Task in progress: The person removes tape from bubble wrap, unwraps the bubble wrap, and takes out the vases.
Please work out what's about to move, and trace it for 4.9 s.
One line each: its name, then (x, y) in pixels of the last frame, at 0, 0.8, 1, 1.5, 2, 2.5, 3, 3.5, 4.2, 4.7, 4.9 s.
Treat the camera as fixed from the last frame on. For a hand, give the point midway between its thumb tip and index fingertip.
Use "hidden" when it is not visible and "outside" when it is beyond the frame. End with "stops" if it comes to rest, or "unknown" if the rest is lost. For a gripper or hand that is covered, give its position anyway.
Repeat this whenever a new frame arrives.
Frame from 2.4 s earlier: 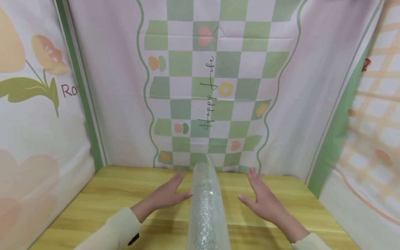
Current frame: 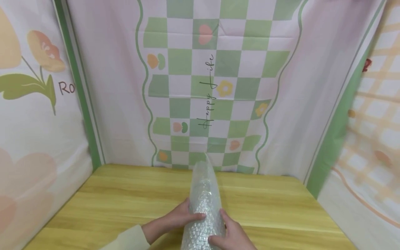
right hand: (224, 222) (226, 223) (226, 223) (225, 222) (226, 221) (227, 224) (227, 223) (228, 221) (230, 218) (230, 210) (228, 205)

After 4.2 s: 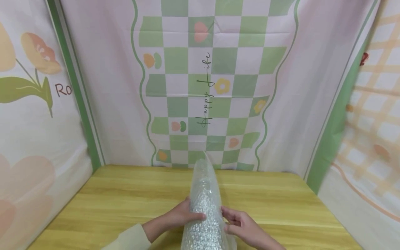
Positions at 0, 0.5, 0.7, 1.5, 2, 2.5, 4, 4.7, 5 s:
right hand: (230, 215) (230, 208) (228, 203) (220, 197) (221, 198) (223, 198) (224, 196) (222, 190) (221, 185)

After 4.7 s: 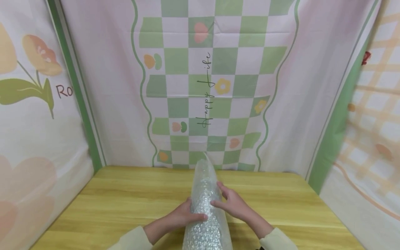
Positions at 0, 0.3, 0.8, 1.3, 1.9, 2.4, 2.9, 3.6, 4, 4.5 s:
right hand: (223, 190) (223, 185) (219, 185) (221, 185) (222, 185) (221, 185) (222, 184) (224, 183) (223, 183) (221, 177)

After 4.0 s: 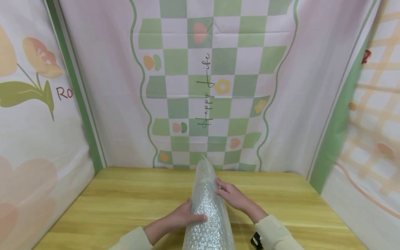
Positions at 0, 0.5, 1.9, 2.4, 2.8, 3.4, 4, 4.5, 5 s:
right hand: (224, 183) (221, 178) (220, 175) (219, 176) (219, 175) (221, 177) (227, 178) (236, 184) (241, 188)

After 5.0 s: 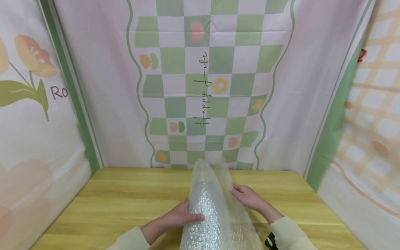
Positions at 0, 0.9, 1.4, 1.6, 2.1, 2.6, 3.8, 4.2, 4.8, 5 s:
right hand: (239, 187) (246, 204) (249, 207) (250, 207) (248, 204) (244, 208) (240, 213) (240, 213) unknown

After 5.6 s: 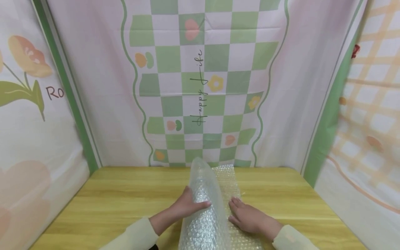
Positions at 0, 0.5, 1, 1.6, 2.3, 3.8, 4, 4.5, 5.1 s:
left hand: (206, 194) (205, 195) (204, 194) (199, 194) (195, 195) (204, 192) (205, 193) (206, 195) (203, 193)

